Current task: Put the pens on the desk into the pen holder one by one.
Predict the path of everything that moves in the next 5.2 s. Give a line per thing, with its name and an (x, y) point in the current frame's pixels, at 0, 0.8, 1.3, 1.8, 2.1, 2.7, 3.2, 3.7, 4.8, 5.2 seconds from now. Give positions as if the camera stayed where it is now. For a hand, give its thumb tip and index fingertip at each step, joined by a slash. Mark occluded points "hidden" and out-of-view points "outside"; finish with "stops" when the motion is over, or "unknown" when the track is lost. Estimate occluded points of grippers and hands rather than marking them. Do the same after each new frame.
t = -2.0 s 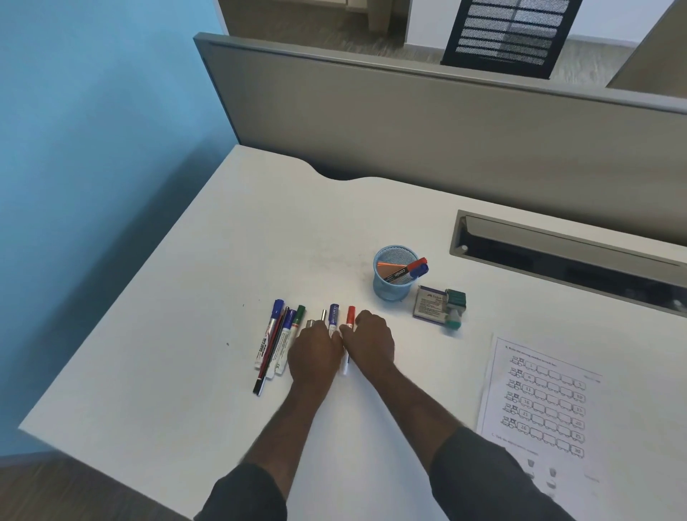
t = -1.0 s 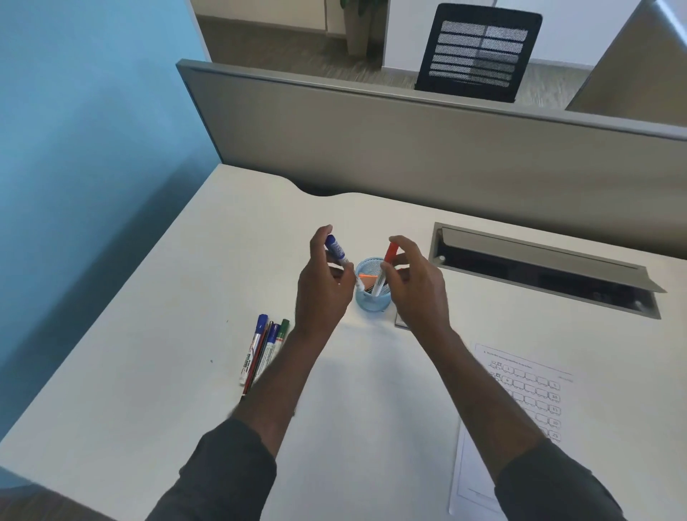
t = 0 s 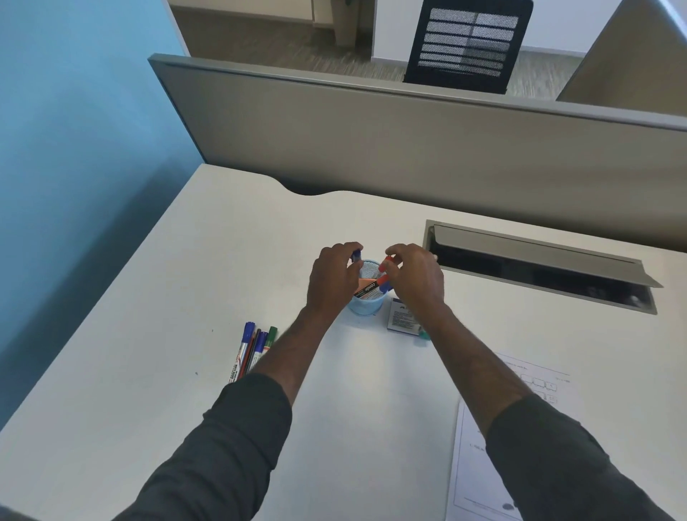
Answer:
white marker with blue cap: (357, 261) (339, 294) stops
white marker with red cap: (386, 265) (376, 283) stops
clear glue tube with orange cap: (261, 384) (261, 384) (261, 384) (266, 377) (286, 374) (344, 319) (364, 265) hidden (363, 282) (363, 282)
silver striped pencil: (275, 390) (275, 390) (275, 390) (275, 390) (275, 390) (275, 390) (275, 390) (275, 390) (289, 375) (324, 367)
left hand: (356, 261)/(358, 250) (288, 324)/(288, 318) (275, 367)/(275, 378) (287, 361)/(275, 345) (310, 353)/(291, 333) (326, 364)/(315, 350) (336, 389)/(327, 374) (336, 388)/(327, 372) (294, 374)/(287, 381) (325, 370)/(322, 376)
right hand: (389, 259)/(389, 252) (380, 283)/(381, 278) (338, 350)/(340, 341) (311, 370)/(303, 344) (320, 371)/(303, 345) (343, 314)/(349, 295) (374, 258)/(373, 247) (375, 275)/(374, 274) (353, 331)/(355, 323) (342, 335)/(348, 326)

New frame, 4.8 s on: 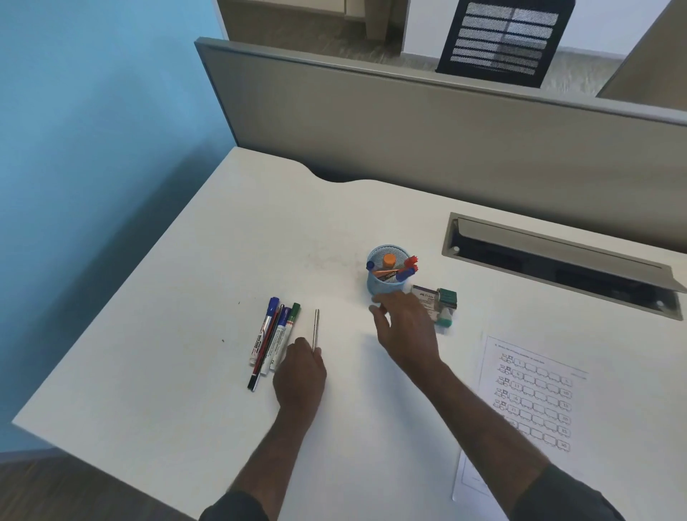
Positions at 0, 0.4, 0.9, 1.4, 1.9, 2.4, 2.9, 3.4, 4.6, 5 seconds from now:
silver striped pencil: (316, 342) (349, 336) (384, 305) (402, 266) (395, 270) stops
white marker with green cap: (286, 335) (286, 335) (286, 335) (286, 335) (286, 335) (306, 343) (333, 330) (347, 321) (410, 258) (418, 235)
white marker with blue cap: (275, 341) (275, 341) (275, 341) (275, 341) (275, 341) (275, 341) (275, 341) (275, 341) (323, 302) (373, 234)
left hand: (316, 348)/(308, 354) (346, 345)/(342, 351) (355, 343)/(354, 334) (327, 352)/(319, 339) (320, 355)/(294, 336) (301, 358)/(298, 355) (331, 336)/(327, 327) (342, 334)/(336, 323) (323, 290)/(309, 261) (360, 225)/(353, 215)
right hand: (375, 310)/(377, 302) (365, 313)/(370, 306) (402, 266)/(399, 260) (426, 245)/(423, 239) (405, 266)/(401, 262) (409, 269)/(414, 260) (347, 314)/(357, 296) (348, 314)/(350, 306) (413, 246)/(424, 218) (424, 220)/(428, 214)

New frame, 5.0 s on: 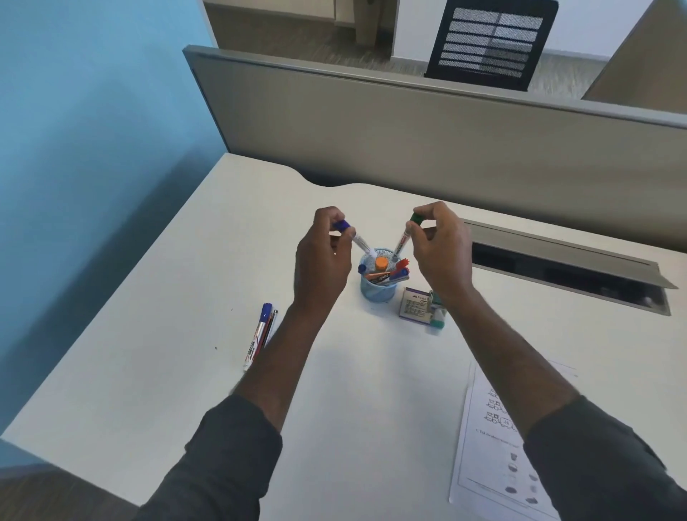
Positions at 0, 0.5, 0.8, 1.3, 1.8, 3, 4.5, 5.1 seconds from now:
white marker with green cap: (405, 238) (403, 236) (401, 236) (387, 236) (384, 245) (363, 260) stops
white marker with blue cap: (357, 240) (367, 248) (372, 255) (371, 254) (371, 254) (366, 260) stops
dark red pencil: (267, 333) (267, 333) (267, 333) (267, 333) (267, 333) (274, 318) (337, 350) (392, 268)
left hand: (349, 230)/(342, 220) (360, 245)/(361, 241) (361, 248)/(367, 249) (360, 249)/(366, 245) (358, 248)/(364, 249) (287, 340)/(276, 322) (338, 335)/(335, 333) (326, 351)/(325, 343)
right hand: (413, 223)/(417, 217) (410, 223)/(414, 219) (406, 224)/(410, 221) (395, 226)/(399, 222) (390, 233)/(391, 228) (369, 288)/(368, 284) (340, 356)/(333, 349) (412, 249)/(417, 237)

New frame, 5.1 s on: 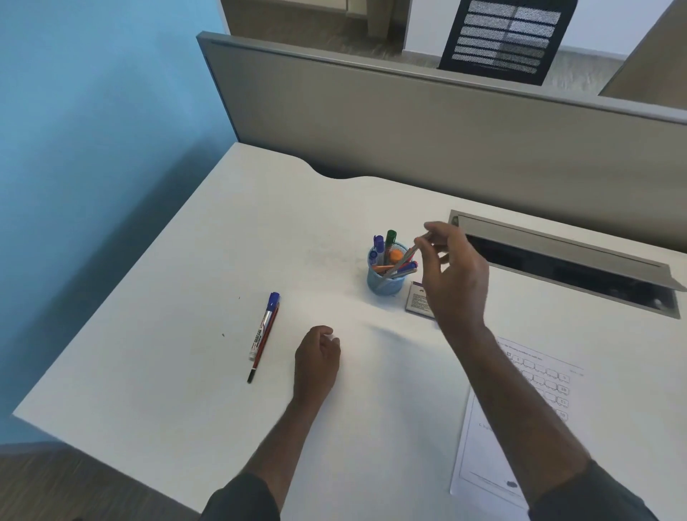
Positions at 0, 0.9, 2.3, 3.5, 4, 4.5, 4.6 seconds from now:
dark red pencil: (264, 342) (264, 342) (339, 302) (403, 238) (402, 240) (404, 252) (414, 253)
white marker with blue cap: (264, 325) (264, 325) (264, 325) (269, 322) (285, 329) (321, 312) (335, 305)
left hand: (333, 341)/(332, 334) (305, 332)/(299, 319) (338, 312)/(335, 313) (284, 343)/(269, 330) (281, 348)/(283, 330) (317, 336)/(313, 307) (331, 332)/(329, 303)
right hand: (424, 241)/(429, 229) (409, 238)/(406, 238) (354, 289)/(361, 277) (426, 218)/(424, 214) (420, 220)/(416, 222) (416, 246)/(413, 247) (414, 247)/(413, 239)

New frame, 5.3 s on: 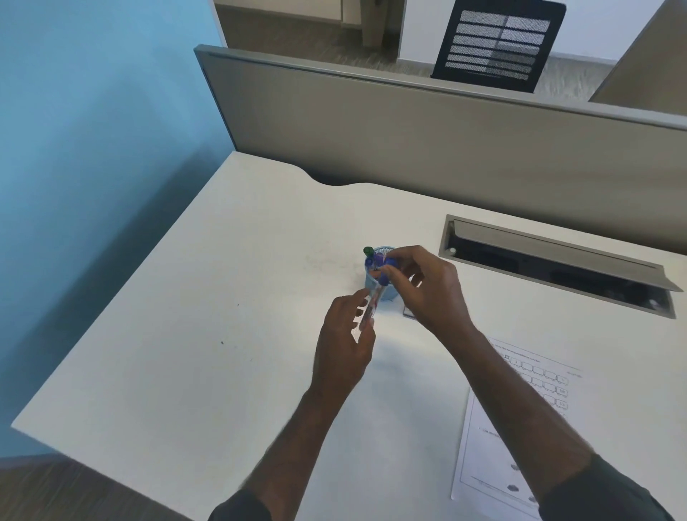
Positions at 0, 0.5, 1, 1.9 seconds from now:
white marker with blue cap: (375, 295) (388, 271) (396, 254) (393, 271)
left hand: (366, 320)/(366, 291) (359, 323)/(353, 293) (355, 324)/(350, 294) (359, 330)/(351, 301)
right hand: (388, 269)/(390, 258) (399, 261)/(407, 257) (412, 240)/(419, 242) (398, 277)/(403, 270)

